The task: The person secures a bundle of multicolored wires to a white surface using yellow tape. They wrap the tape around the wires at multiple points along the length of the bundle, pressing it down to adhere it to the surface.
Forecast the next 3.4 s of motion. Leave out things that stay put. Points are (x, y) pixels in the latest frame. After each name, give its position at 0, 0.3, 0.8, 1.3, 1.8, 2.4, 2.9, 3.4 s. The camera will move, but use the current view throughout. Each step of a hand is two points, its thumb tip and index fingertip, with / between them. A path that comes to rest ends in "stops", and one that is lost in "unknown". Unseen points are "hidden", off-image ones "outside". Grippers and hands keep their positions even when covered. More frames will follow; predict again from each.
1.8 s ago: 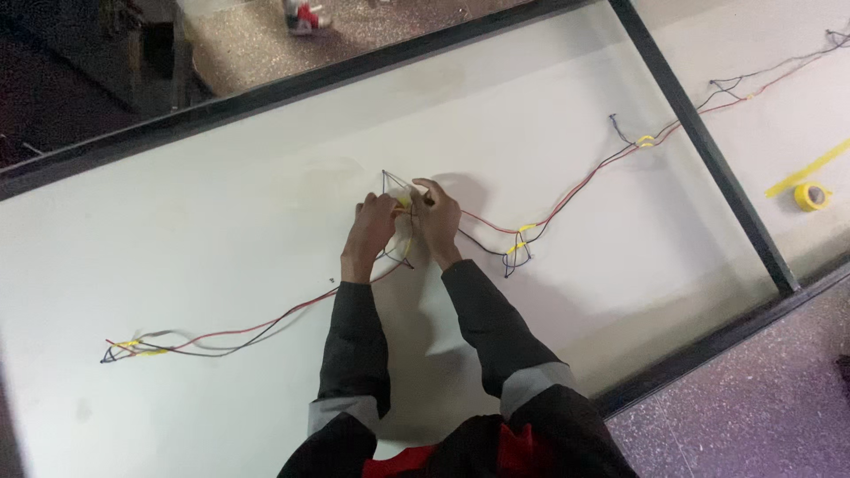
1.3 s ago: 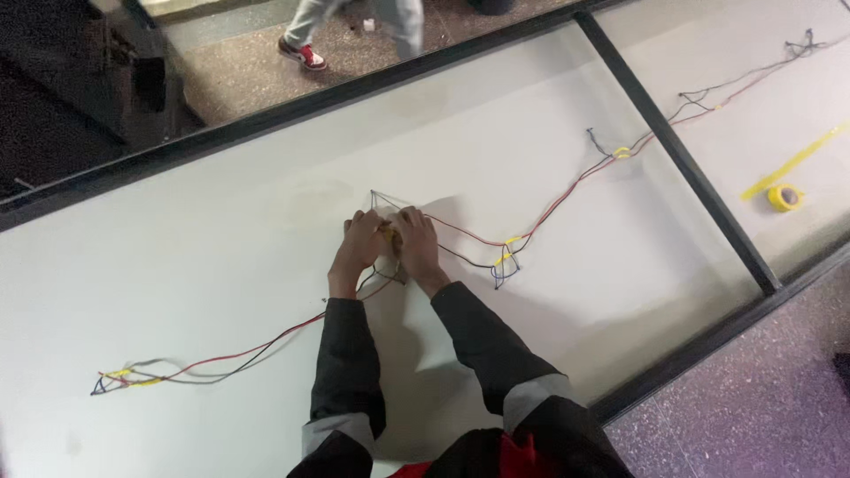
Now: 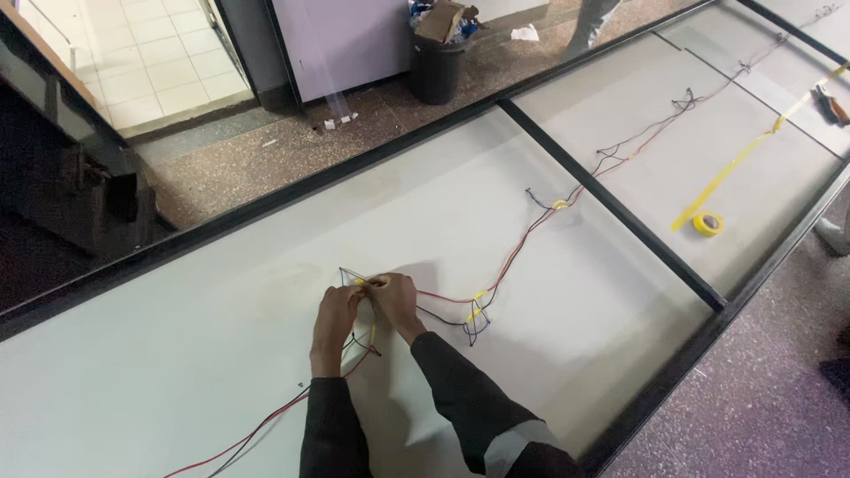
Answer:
short yellow tape piece: (360, 281) (366, 286) (373, 285) (377, 284) (366, 286) (381, 281) stops
right hand: (359, 278)/(365, 279) (366, 284)/(370, 269) (371, 309)/(365, 296) (378, 286)/(380, 288) (364, 282)/(369, 280) (380, 314)/(386, 300) (361, 305)/(359, 296) (362, 285)/(363, 286)

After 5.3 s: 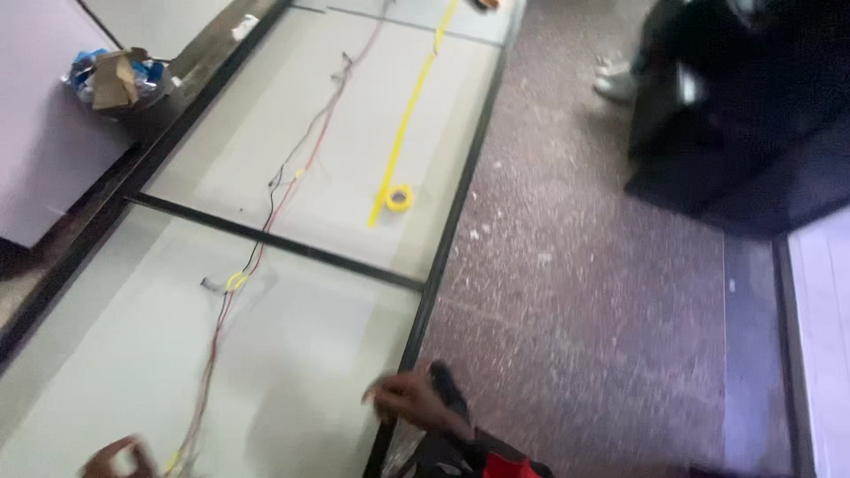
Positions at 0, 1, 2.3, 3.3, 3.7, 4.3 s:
yellow tape roll: (398, 198) (487, 127) (491, 191) stops
short yellow tape piece: hidden hidden (504, 96) (479, 129) (430, 214) (413, 231)
left hand: (178, 415)/(170, 411) (422, 238)/(422, 243) (450, 252)/(435, 259) (484, 158)/(502, 170) (434, 208)/(446, 218) (413, 240)/(408, 230)
right hand: (376, 388)/(369, 397) (476, 151)/(480, 141) (494, 107)/(492, 109) (476, 121)/(473, 121) (453, 214)/(444, 218) (444, 225)/(445, 222)

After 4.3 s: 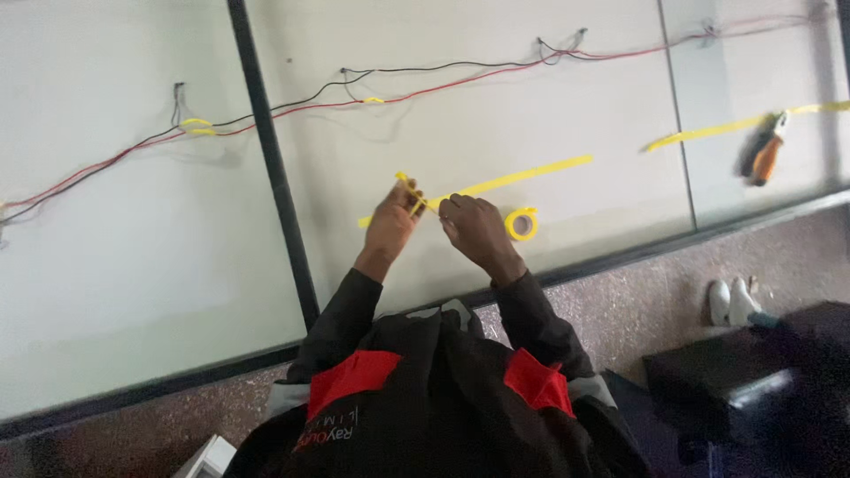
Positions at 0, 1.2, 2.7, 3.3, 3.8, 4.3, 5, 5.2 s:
short yellow tape piece: (414, 191) (458, 211) (402, 171) (403, 161) (404, 172) (400, 141) (387, 100) (381, 101)
left hand: (408, 197)/(415, 179) (460, 201)/(463, 202) (410, 175)/(400, 150) (406, 170)/(396, 143) (398, 158)/(398, 151) (395, 121)/(392, 124) (369, 82)/(370, 84) (367, 86)/(363, 80)
right hand: (442, 221)/(446, 219) (468, 242)/(468, 236) (410, 164)/(403, 171) (407, 162)/(405, 154) (403, 166)/(410, 145) (404, 131)/(401, 134) (386, 84)/(389, 86) (377, 81)/(381, 82)

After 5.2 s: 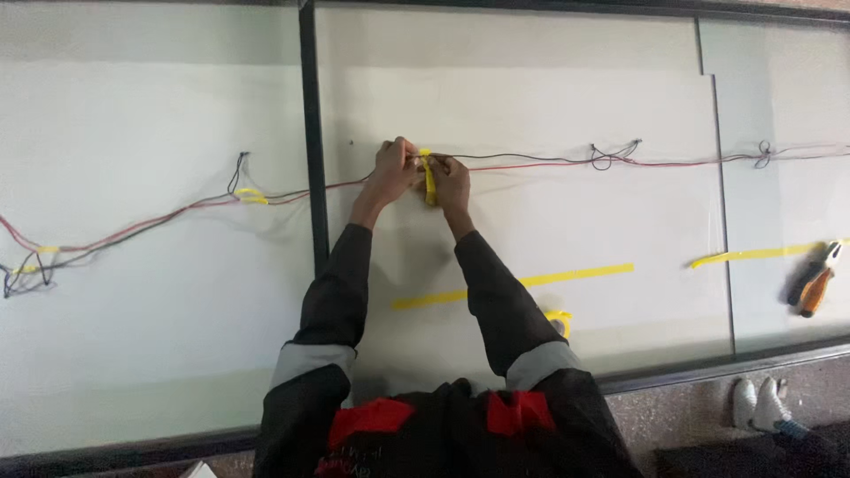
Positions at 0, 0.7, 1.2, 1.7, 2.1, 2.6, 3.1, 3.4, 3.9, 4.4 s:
short yellow tape piece: (428, 177) (425, 175) (426, 183) (424, 184) (428, 185) (439, 164) (427, 172) (427, 173) (426, 159) (430, 168)
left hand: (416, 162)/(414, 156) (417, 159)/(418, 152) (418, 162)/(420, 159) (418, 157)/(421, 158) (413, 158)/(423, 151) (414, 150)/(419, 149) (413, 143)/(417, 141) (410, 145)/(415, 142) (414, 142)/(417, 140) (418, 146)/(421, 144)
right hand: (427, 158)/(430, 157) (421, 158)/(425, 156) (428, 171)/(435, 174) (455, 177)/(461, 173) (425, 166)/(420, 158) (431, 163)/(429, 152) (456, 179)/(445, 173) (445, 155)/(432, 154) (433, 172)/(435, 177) (427, 186)/(436, 200)

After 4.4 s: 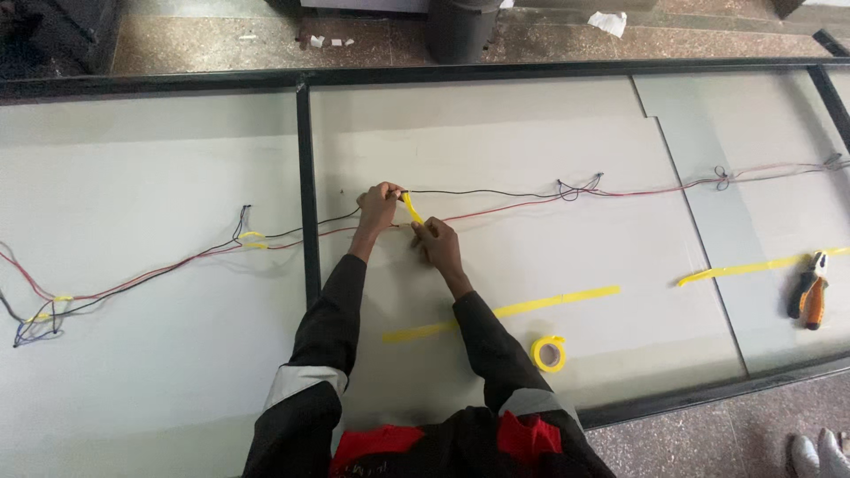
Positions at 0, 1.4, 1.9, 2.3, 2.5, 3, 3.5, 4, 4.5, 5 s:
left hand: (399, 190)/(402, 190) (399, 189)/(403, 189) (406, 187)/(399, 194) (406, 212)/(405, 217) (409, 214)/(403, 221) (406, 215)/(403, 218) (405, 215)/(401, 223) (405, 209)/(406, 221) (410, 214)/(408, 221) (408, 215)/(406, 220)
right hand: (409, 223)/(420, 238) (424, 209)/(427, 214) (421, 211)/(422, 212) (418, 215)/(420, 215) (420, 212)/(418, 213) (415, 208)/(418, 213) (413, 211)/(416, 212) (418, 204)/(419, 209) (420, 206)/(419, 214) (416, 213)/(416, 214)

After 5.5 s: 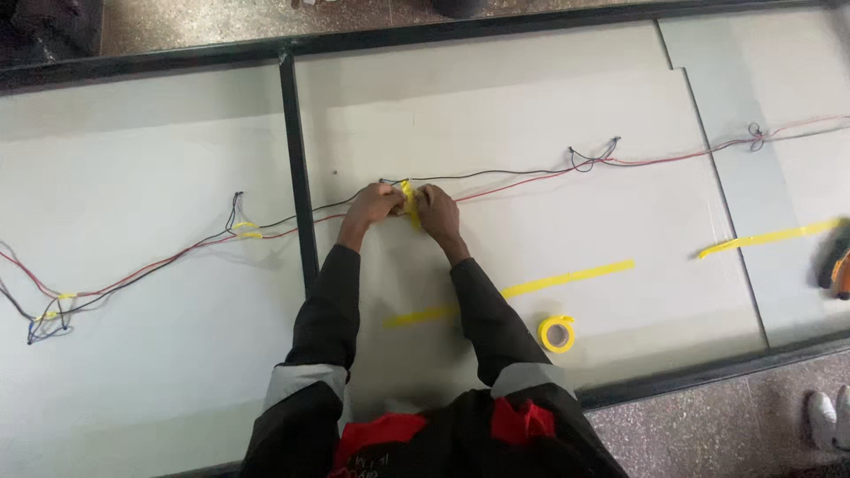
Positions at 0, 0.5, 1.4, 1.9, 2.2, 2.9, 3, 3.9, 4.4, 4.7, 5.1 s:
short yellow tape piece: (409, 200) (409, 198) (409, 174) (405, 158) (405, 162) (403, 187) (415, 187) (408, 168) (408, 182) (415, 173) (410, 169)
left hand: (404, 196)/(401, 203) (405, 196)/(402, 204) (400, 184)/(398, 181) (400, 179)/(398, 181) (395, 180)/(400, 180) stops
right hand: (416, 191)/(416, 193) (414, 200)/(414, 182) (413, 171)/(412, 168) (409, 152)/(411, 153) (415, 146)/(417, 143) (405, 186)/(397, 173) (407, 179)/(400, 171) (414, 146)/(429, 136) (408, 183)/(401, 170) (416, 171)/(411, 168) (414, 156)/(419, 151)

